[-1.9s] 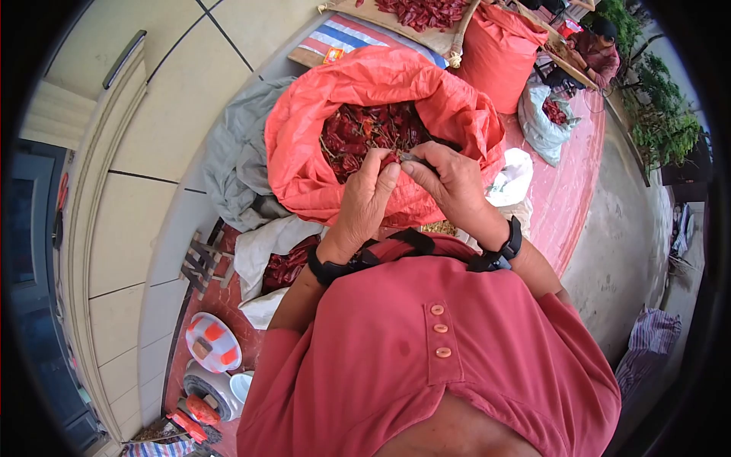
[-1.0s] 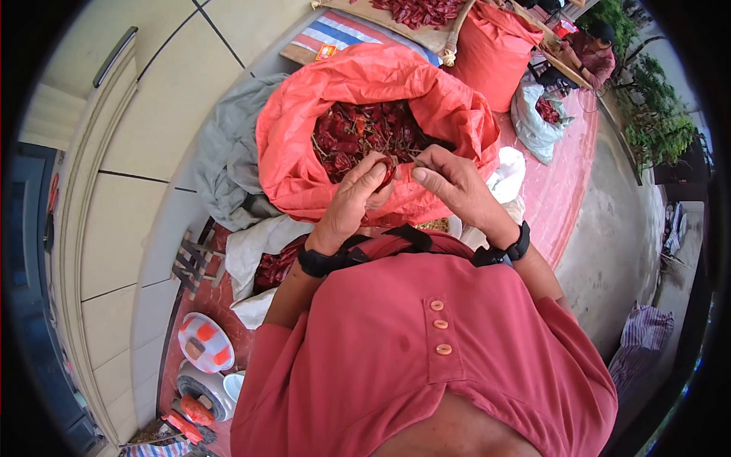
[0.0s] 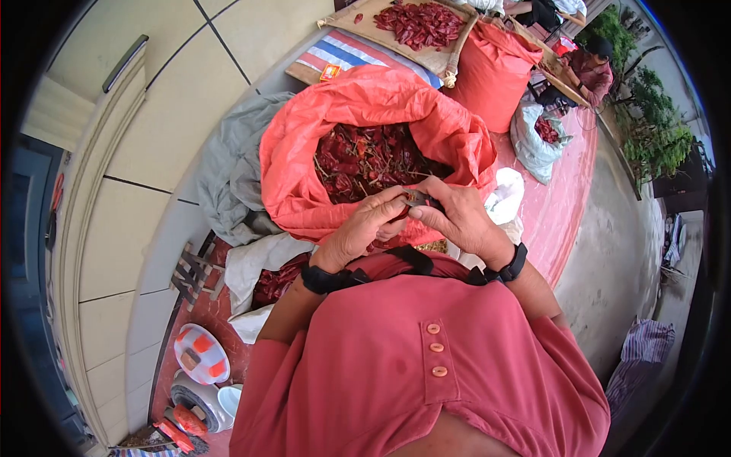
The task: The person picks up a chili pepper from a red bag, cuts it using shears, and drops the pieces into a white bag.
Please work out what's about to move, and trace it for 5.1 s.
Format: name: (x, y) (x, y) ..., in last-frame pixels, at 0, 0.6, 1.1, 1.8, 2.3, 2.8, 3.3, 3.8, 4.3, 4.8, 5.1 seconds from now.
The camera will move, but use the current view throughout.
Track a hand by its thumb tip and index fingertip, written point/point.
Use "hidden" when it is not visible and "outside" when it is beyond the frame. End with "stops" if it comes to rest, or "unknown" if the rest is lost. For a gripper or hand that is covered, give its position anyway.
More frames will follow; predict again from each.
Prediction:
small metal shears: (420, 200) (403, 185) (392, 196) (413, 176) (422, 196) (433, 200) (405, 150) (429, 168) (459, 215) (465, 241) (458, 231)
dried red chili pepper: (402, 207) (389, 197) (380, 207) (372, 198) (344, 165) (351, 171) hidden hidden hidden hidden hidden
dried red chili pepper: hidden hidden hidden hidden hidden hidden (366, 162) (387, 183) (339, 223) (290, 257) (314, 222)
left hand: (402, 200)/(417, 207) (389, 187)/(398, 203) (380, 197)/(388, 213) (367, 194)/(378, 204) (343, 173)/(341, 164) (352, 176)/(349, 166) (375, 165)/(379, 158) (402, 194)/(402, 196) (357, 227)/(361, 220) (300, 254)/(304, 250) (330, 222)/(337, 207)
right hand: (415, 213)/(425, 197) (401, 193)/(415, 194) (391, 203)/(399, 201) (412, 171)/(406, 181) (414, 191)/(405, 200) (426, 202)/(417, 206) (386, 161)/(384, 153) (408, 172)/(408, 176) (442, 226)/(444, 220) (456, 247)/(457, 245) (479, 253)/(487, 257)

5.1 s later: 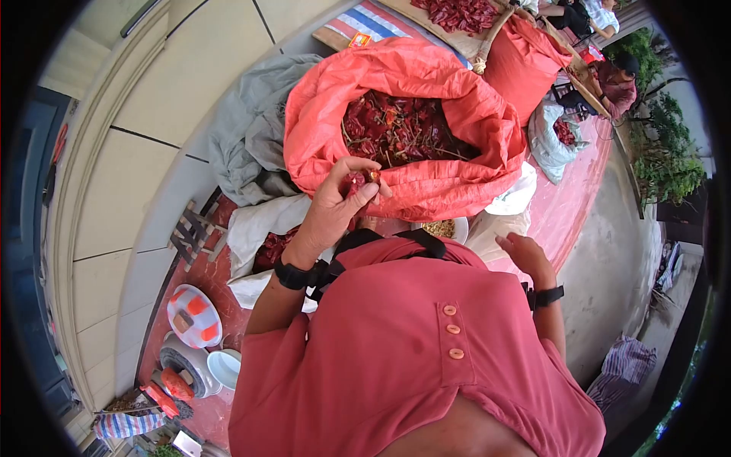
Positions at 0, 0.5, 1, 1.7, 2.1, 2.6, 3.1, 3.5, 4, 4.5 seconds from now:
small metal shears: (485, 213) (487, 167) (480, 157) (456, 151) (469, 189) (466, 189) (487, 193) (492, 195) (480, 146) (459, 134)
dried red chili pepper: (356, 182) (437, 151) (440, 146) (423, 146) (320, 227) hidden hidden hidden hidden hidden
dried red chili pepper: hidden hidden hidden hidden hidden hidden hidden hidden (396, 114) (425, 126)
left hand: (374, 183)/(383, 169) (462, 161)/(456, 152) (462, 158)/(455, 149) (441, 158)/(437, 152) (328, 236)/(322, 224) (317, 248)/(313, 241) (366, 124)/(373, 110) (371, 127)/(377, 122) (403, 123)/(399, 104) (429, 130)/(430, 119)
right hand: (501, 238)/(506, 243) (476, 186)/(490, 157) (472, 171)/(484, 154) (457, 160)/(457, 159) (466, 195)/(471, 202) (461, 197)/(465, 199) (483, 199)/(486, 199) (489, 200)/(487, 203) (465, 147)/(468, 137) (445, 131)/(445, 128)

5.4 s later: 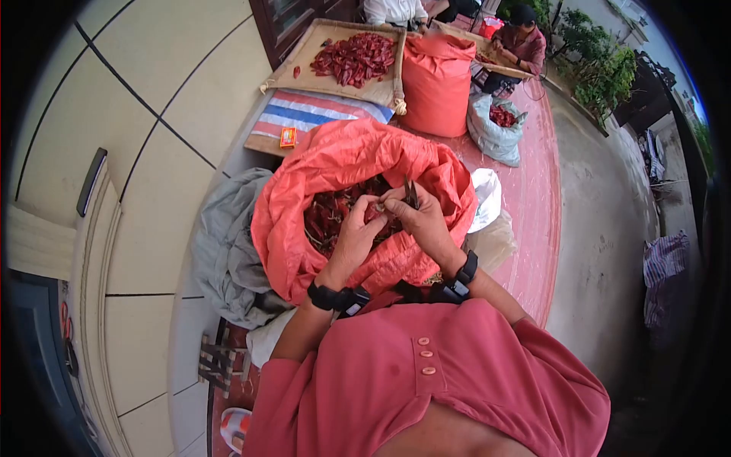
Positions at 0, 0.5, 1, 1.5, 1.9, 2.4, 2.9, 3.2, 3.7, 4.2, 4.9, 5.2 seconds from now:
small metal shears: (411, 198) (409, 216) (408, 215) (427, 207) (466, 256) (482, 268) (499, 266) (474, 247) (451, 224) (407, 193) (389, 232) (402, 214)
dried red chili pepper: (375, 210) (377, 220) (386, 238) (387, 239) (328, 327) hidden hidden hidden hidden hidden hidden hidden
dried red chili pepper: hidden hidden hidden hidden hidden hidden hidden hidden (329, 211) (372, 225) (378, 240) (381, 241)
left hand: (385, 216)/(383, 202) (385, 224)/(386, 219) (394, 248)/(382, 248) (389, 248)/(384, 238) (336, 329)/(334, 320) (342, 281)/(338, 271) (339, 229)/(340, 221) (342, 238)/(340, 224) (307, 217)/(316, 211) (354, 240)/(355, 226) (388, 237)/(390, 240) (389, 247)/(384, 248)
right hand: (391, 203)/(390, 200) (394, 213)/(394, 211) (393, 222)/(394, 226) (416, 201)/(416, 202) (460, 265)/(460, 264) (476, 277)/(474, 276) (490, 273)/(487, 272) (465, 254)/(461, 256) (439, 237)/(435, 232) (388, 206)/(388, 205) (385, 233)/(384, 228) (388, 224)/(391, 228)

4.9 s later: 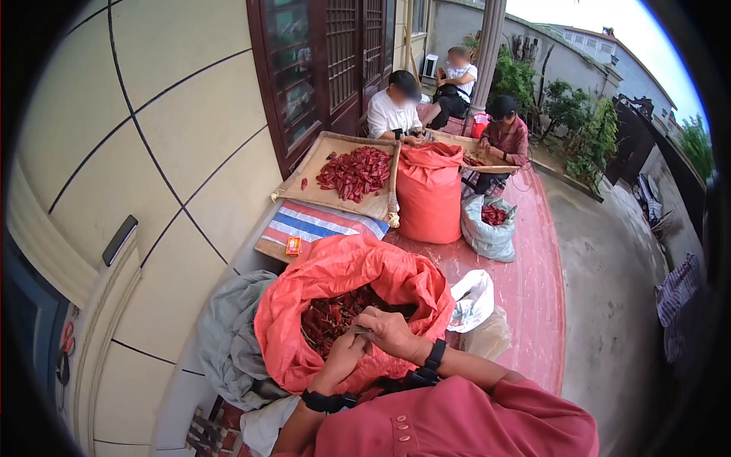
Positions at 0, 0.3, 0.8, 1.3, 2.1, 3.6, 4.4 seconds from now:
small metal shears: (362, 330) (375, 317) (410, 331) (460, 360) (479, 365) (411, 324) (360, 338)
dried red chili pepper: (356, 337) (359, 338) (347, 371) hidden hidden hidden hidden
dried red chili pepper: hidden hidden hidden hidden hidden (329, 321) (345, 335)
left hand: (365, 335)/(368, 338) (365, 343)/(362, 344) (357, 375)/(355, 368) (318, 430)/(315, 428) (329, 400)/(329, 399) (336, 327)/(334, 318) (354, 337)/(345, 323)
right hand: (359, 331)/(358, 326) (363, 324)/(365, 327) (402, 349)/(400, 347) (456, 368)/(454, 365) (468, 376)/(468, 373) (396, 333)/(395, 329) (351, 339)/(348, 332)

